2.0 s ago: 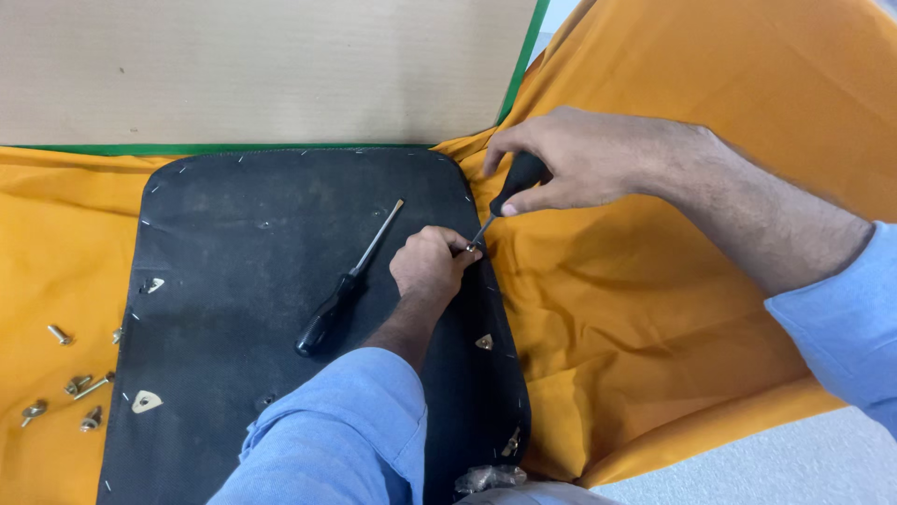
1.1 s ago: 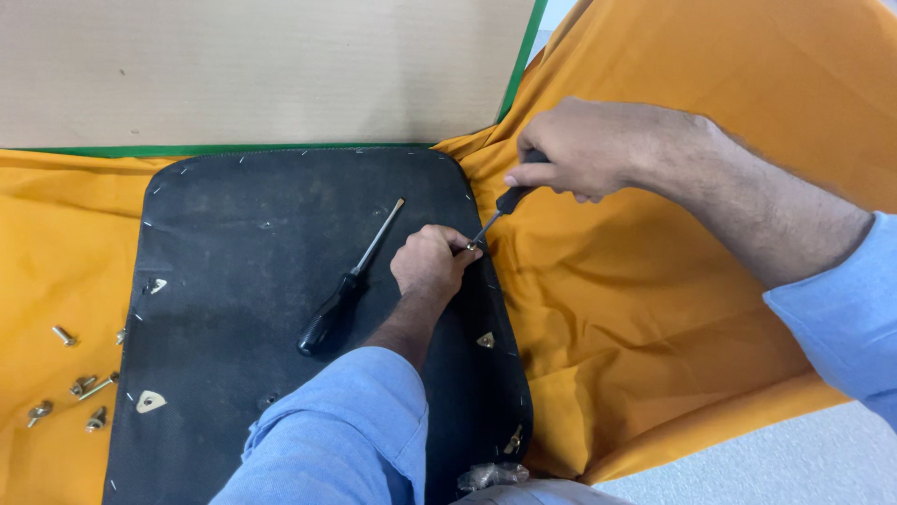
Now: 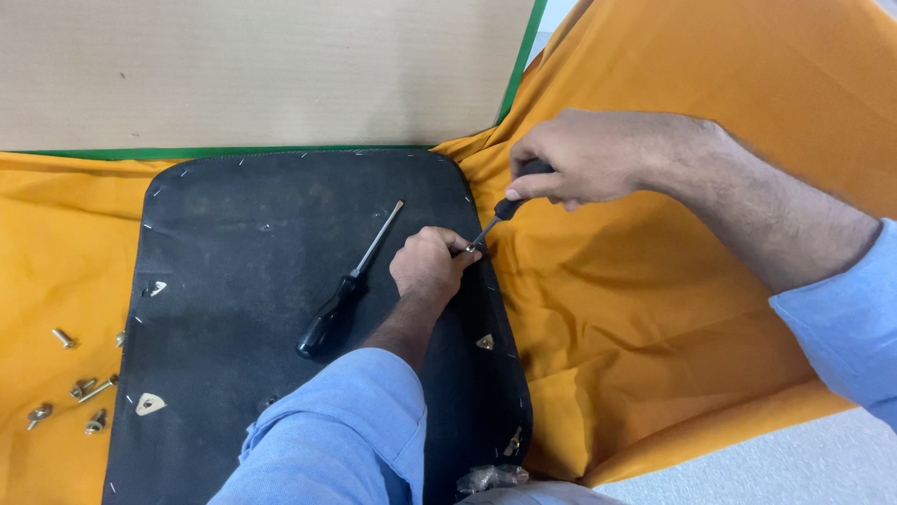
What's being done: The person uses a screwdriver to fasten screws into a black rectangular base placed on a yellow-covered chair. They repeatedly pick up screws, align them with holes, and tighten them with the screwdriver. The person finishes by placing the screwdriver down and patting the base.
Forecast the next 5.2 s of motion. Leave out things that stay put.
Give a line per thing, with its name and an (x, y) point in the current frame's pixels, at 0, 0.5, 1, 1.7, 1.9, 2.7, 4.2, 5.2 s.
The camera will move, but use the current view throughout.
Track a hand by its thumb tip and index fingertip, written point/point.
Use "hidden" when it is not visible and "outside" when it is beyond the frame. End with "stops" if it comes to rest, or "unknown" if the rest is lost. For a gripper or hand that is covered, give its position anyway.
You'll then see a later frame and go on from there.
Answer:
right hand: (520, 192)/(540, 188) (510, 195)/(508, 174) (490, 206)/(483, 178) (506, 193)/(509, 175) (515, 183)/(529, 167) (518, 177)/(554, 168) (529, 178)/(549, 168) (530, 189)/(544, 178)

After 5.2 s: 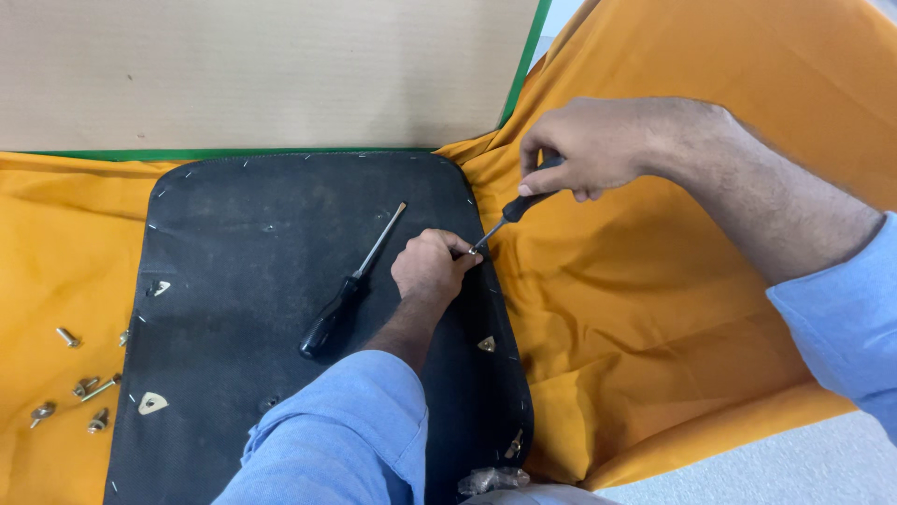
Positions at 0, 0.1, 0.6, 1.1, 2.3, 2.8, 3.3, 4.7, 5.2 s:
black-handled screwdriver: (520, 205) (514, 198) (508, 193) (511, 196) (501, 192) (508, 198) (505, 193) (501, 194) (509, 198)
right hand: (530, 191)/(544, 180) (514, 205)/(503, 177) (511, 195)/(486, 159) (516, 178)/(539, 172) (499, 188)/(491, 152) (509, 170)/(530, 167) (512, 195)/(503, 162) (500, 203)/(485, 179) (529, 175)/(559, 176)

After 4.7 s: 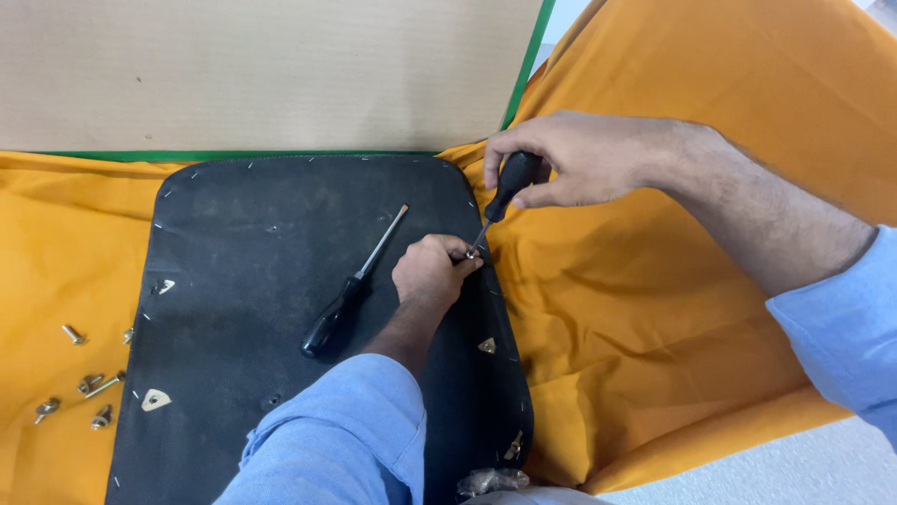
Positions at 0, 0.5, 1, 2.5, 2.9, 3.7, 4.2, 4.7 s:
black-handled screwdriver: (502, 201) (511, 205) (500, 201) (564, 345) (584, 367) (571, 327) (560, 320) (543, 318)
small silver screw: (469, 254) (470, 249) (467, 252) (412, 250) stops
left hand: (481, 264)/(472, 258) (479, 259)/(470, 254) (482, 257)/(472, 253) (485, 377)/(482, 347) (494, 386)/(477, 342) (507, 349)/(497, 337) (506, 350)/(489, 341) (501, 352)/(491, 341)
right hand: (501, 209)/(486, 185) (531, 181)/(560, 183) (505, 207)/(493, 184) (582, 366)/(577, 341) (602, 384)/(608, 374) (588, 330)/(595, 277) (578, 325)/(591, 271) (552, 313)/(553, 272)

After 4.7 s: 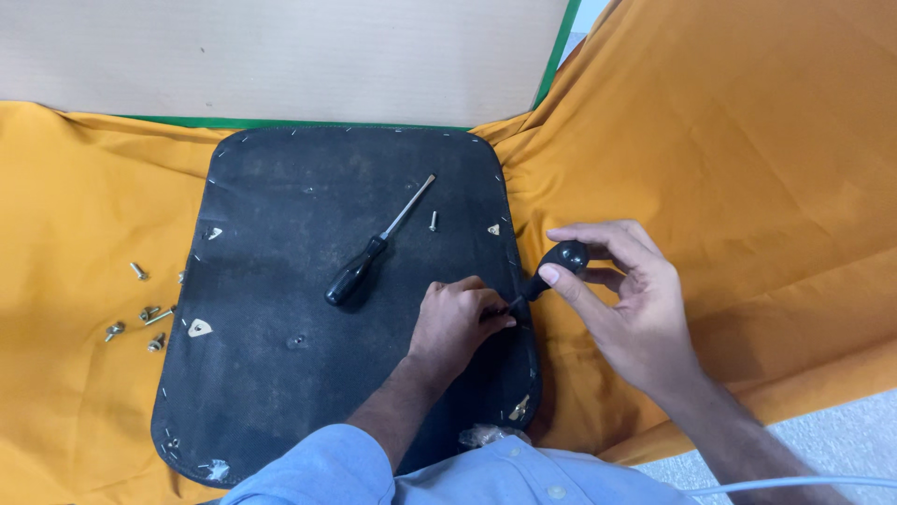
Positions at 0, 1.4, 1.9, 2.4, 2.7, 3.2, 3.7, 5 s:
right hand: (551, 276)/(555, 236) (537, 231)/(557, 235) (542, 209)/(523, 219) (542, 292)/(532, 252) (527, 289)/(512, 271) (564, 274)/(580, 256) (551, 281)/(530, 266) (575, 252)/(595, 259)

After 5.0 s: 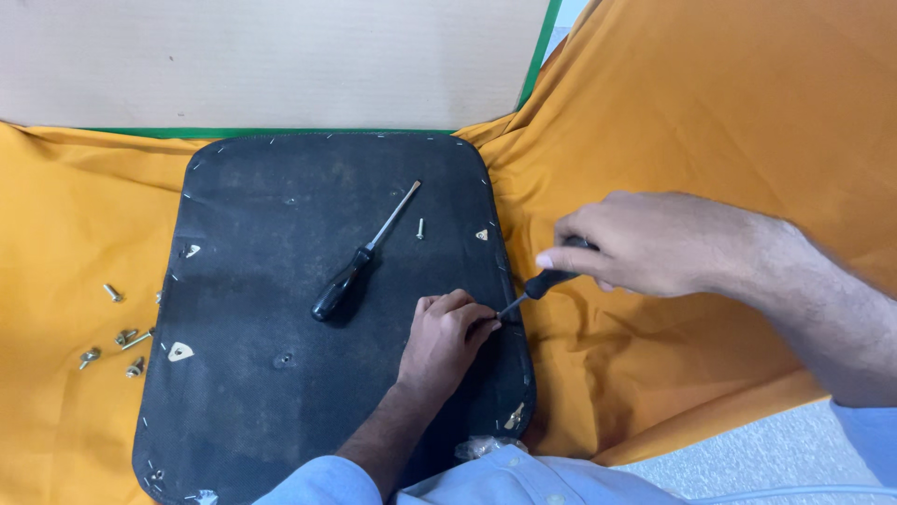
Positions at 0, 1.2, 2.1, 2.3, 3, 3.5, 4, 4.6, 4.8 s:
right hand: (571, 262)/(591, 268) (550, 302)/(539, 284) (552, 294)/(543, 278) (566, 272)/(580, 268) (563, 261)/(586, 269) (545, 293)/(524, 275) (566, 264)/(592, 272) (563, 285)/(582, 260) (531, 305)/(516, 274)

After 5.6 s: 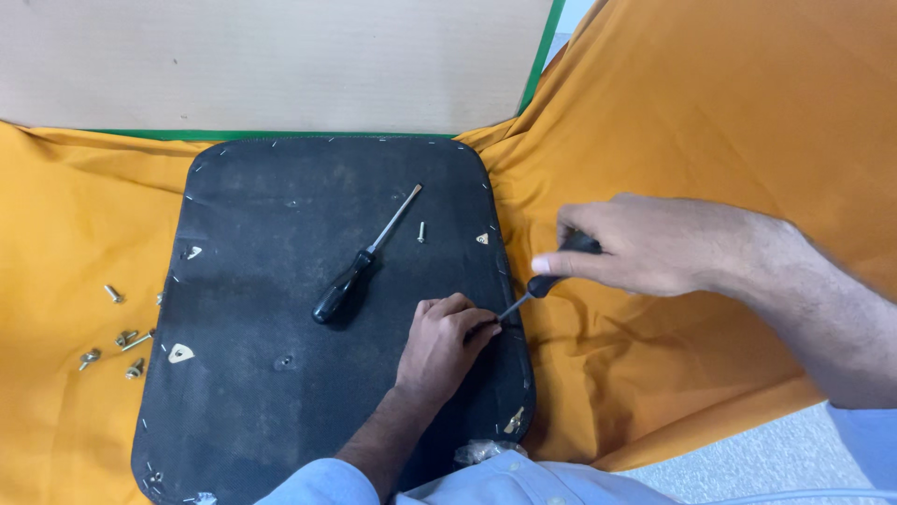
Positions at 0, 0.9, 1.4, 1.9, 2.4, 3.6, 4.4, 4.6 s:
right hand: (566, 266)/(596, 263) (542, 291)/(532, 266) (564, 272)/(571, 271) (548, 288)/(538, 259) (552, 285)/(550, 274) (517, 305)/(513, 274) (568, 300)/(562, 258) (533, 302)/(512, 291)

